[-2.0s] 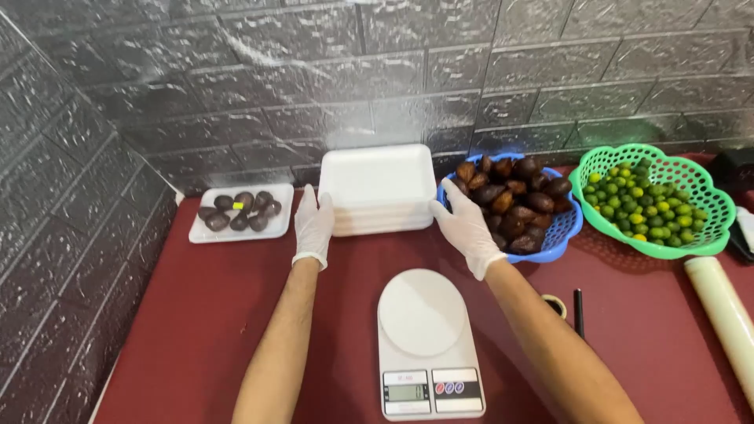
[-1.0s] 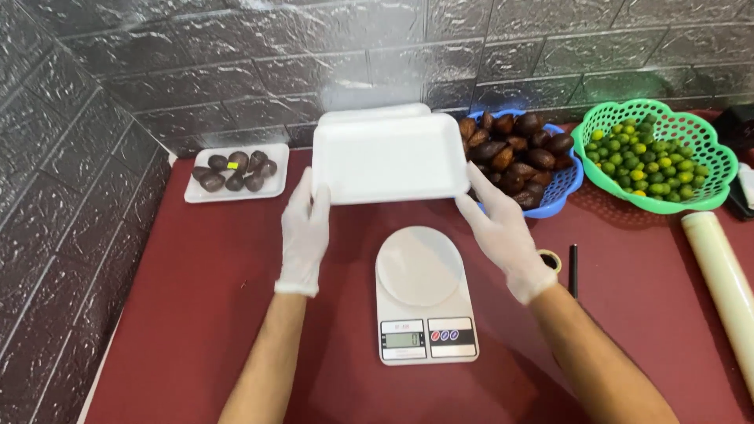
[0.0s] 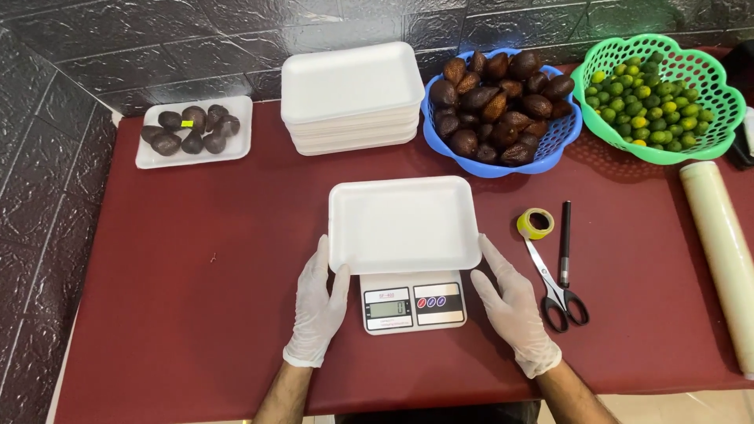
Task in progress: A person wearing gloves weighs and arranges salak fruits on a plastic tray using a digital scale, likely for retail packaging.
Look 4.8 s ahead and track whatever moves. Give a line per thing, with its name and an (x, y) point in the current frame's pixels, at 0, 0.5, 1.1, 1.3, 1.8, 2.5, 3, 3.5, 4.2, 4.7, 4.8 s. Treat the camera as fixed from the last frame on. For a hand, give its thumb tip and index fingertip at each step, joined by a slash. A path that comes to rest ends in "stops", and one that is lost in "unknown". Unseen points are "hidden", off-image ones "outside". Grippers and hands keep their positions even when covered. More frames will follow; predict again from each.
left hand: (342, 270)/(320, 238) (315, 272)/(311, 242) (320, 271)/(315, 243) (320, 269)/(315, 241) (320, 270)/(314, 242) (321, 271)/(321, 243) (317, 267)/(314, 239) (329, 261)/(328, 240) (423, 149)/(431, 131) (488, 95)/(492, 83) (492, 92)/(498, 79)
right hand: (477, 274)/(483, 237) (479, 286)/(503, 237) (474, 286)/(501, 236) (457, 290)/(509, 230) (443, 298)/(502, 235) (469, 280)/(482, 237) (481, 273)/(500, 234) (475, 262)/(484, 230) (541, 135)/(544, 117) (526, 88)/(518, 51) (520, 90)/(517, 55)

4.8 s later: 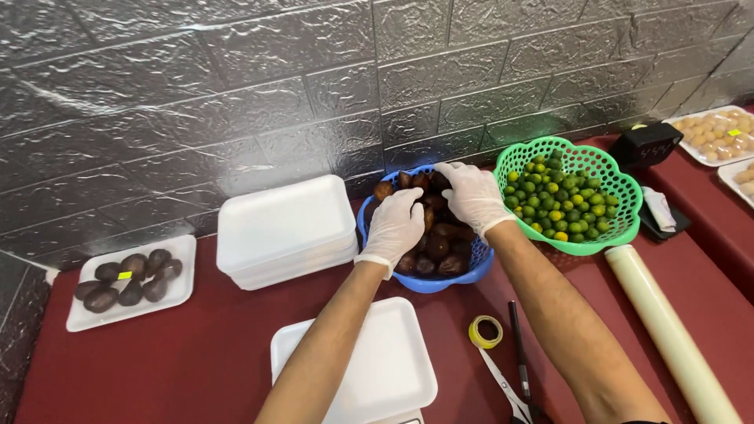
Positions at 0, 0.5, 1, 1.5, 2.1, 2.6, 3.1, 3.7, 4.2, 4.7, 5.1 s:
pointed brown salak fruit: (439, 180) (438, 180) (399, 246) (349, 320) (346, 328) (346, 334) (348, 335) (345, 338) stops
left hand: (419, 204)/(423, 190) (437, 187)/(428, 166) (408, 237)/(400, 234) (358, 319)/(350, 301) (347, 342)/(343, 306) (349, 349)/(346, 311) (351, 351)/(346, 314) (341, 334)/(333, 315) (362, 288)/(361, 271) (422, 235)/(428, 228) (431, 222)/(429, 203)
right hand: (445, 194)/(436, 167) (434, 196)/(439, 164) (415, 267)/(403, 222) (363, 335)/(354, 295) (363, 342)/(353, 306) (363, 351)/(351, 307) (366, 353)/(354, 306) (404, 289)/(399, 276) (458, 224)/(452, 211) (452, 238)/(442, 220) (440, 226)/(438, 202)

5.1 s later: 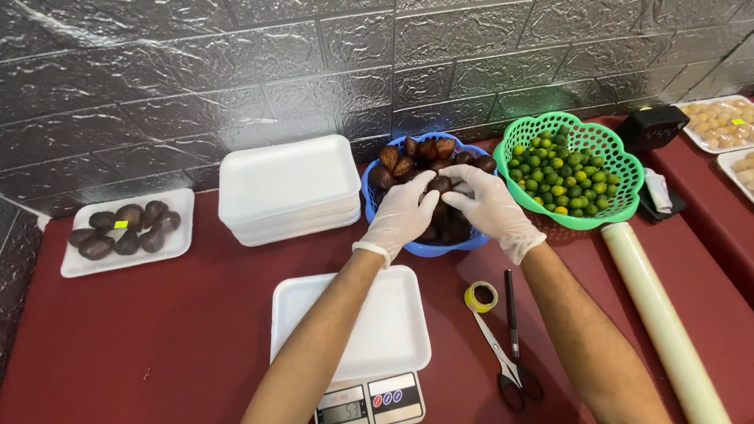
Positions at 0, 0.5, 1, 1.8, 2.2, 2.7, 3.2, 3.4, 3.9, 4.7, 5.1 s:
dark brown salak fruit: hidden (482, 168) (482, 168) (479, 169) (465, 175) (467, 187) (410, 247) (374, 301) (336, 341) (352, 344) (349, 344)
left hand: (436, 192)/(435, 173) (397, 200)/(394, 178) (410, 201)/(417, 185) (427, 189)/(429, 174) (444, 189)/(447, 168) (418, 188)/(421, 178) (406, 267)/(399, 228) (381, 316)/(372, 271) (344, 352)/(340, 328) (353, 359)/(351, 335) (326, 321)/(334, 302)
right hand: (444, 198)/(444, 173) (451, 209)/(443, 196) (454, 238)/(453, 216) (486, 179)/(478, 154) (470, 173)/(462, 170) (471, 184)/(476, 185) (420, 269)/(422, 231) (378, 321)/(383, 276) (360, 358)/(347, 326) (366, 361)/(364, 332) (358, 366)/(355, 320)

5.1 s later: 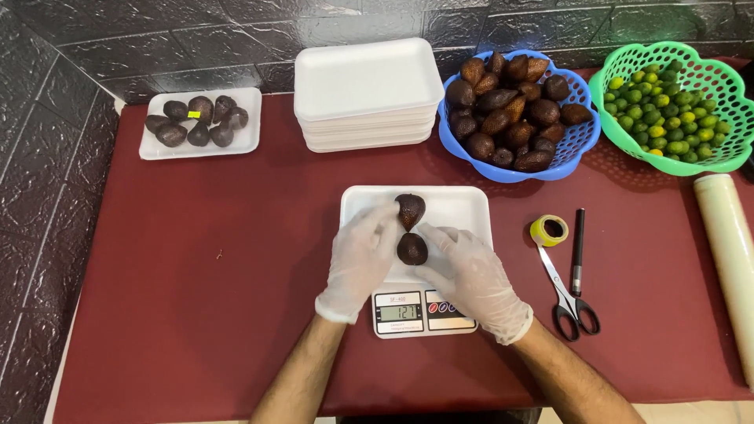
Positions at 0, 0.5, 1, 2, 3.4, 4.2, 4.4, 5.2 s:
round brown salak fruit: (543, 112) (543, 112) (543, 112) (543, 112) (473, 154) (448, 207) (443, 211) (443, 213)
left hand: (394, 222)/(402, 207) (411, 218)/(418, 191) (408, 220)/(405, 187) (407, 198)/(400, 173) (470, 154)/(476, 123) (420, 213)/(428, 190) stops
right hand: (416, 272)/(420, 228) (416, 270)/(414, 233) (419, 279)/(423, 229) (470, 233)/(472, 212) (489, 177)/(485, 131) (450, 225)/(447, 187) (444, 229)/(442, 193) (436, 237)/(438, 191)

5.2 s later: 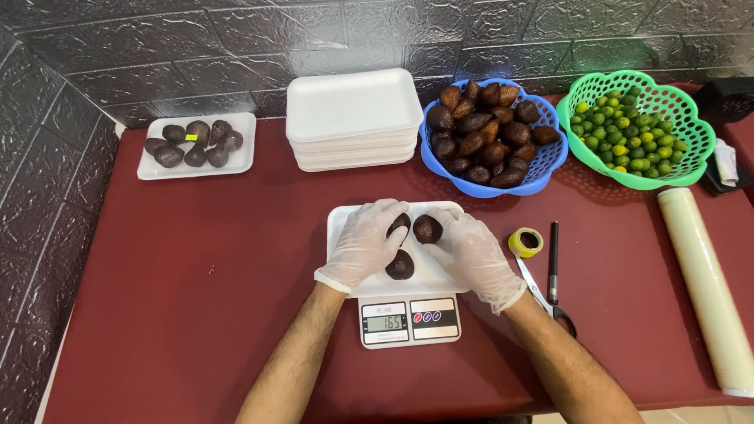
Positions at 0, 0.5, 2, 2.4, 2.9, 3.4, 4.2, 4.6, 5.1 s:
reddish brown salak fruit: (545, 134) (545, 134) hidden hidden hidden (528, 138) (469, 221) (441, 261) (433, 263)
left hand: (403, 231)/(409, 208) (403, 228)/(409, 208) (497, 141)/(501, 131) (483, 148)/(492, 145) (488, 151)/(490, 151) (509, 137)/(516, 131) (450, 212)/(454, 212) (408, 268)/(410, 253) (410, 280)/(410, 261)
right hand: (421, 252)/(422, 208) (420, 252)/(421, 203) (514, 148)/(516, 122) (527, 129)/(536, 113) (528, 168)/(515, 152) (526, 150)/(524, 122) (464, 235)/(463, 200) (442, 283)/(446, 246) (429, 284)/(438, 247)

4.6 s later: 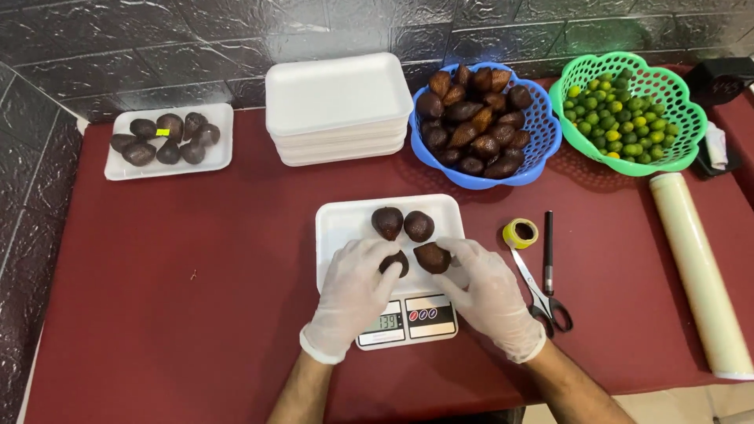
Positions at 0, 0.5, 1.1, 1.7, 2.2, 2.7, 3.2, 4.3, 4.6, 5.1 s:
dark round salak fruit: hidden hidden hidden hidden hidden hidden hidden (478, 130) (469, 132) (385, 189)
left hand: (398, 266)/(400, 250) (401, 277)/(400, 258) (398, 277)/(400, 256) (404, 253)/(406, 236) (433, 160)/(439, 154) (424, 108)/(432, 100) (419, 113)/(427, 106) (438, 119)/(445, 122) (445, 127)/(470, 110) (387, 209)/(377, 173)
right hand: (434, 279)/(438, 241) (421, 280)/(429, 243) (422, 280)/(429, 246) (456, 250)/(460, 230) (547, 140)/(545, 130) (469, 122)/(466, 107) (448, 148)/(447, 125) (488, 138)/(482, 107) (483, 150)/(476, 112) (402, 197)/(384, 161)

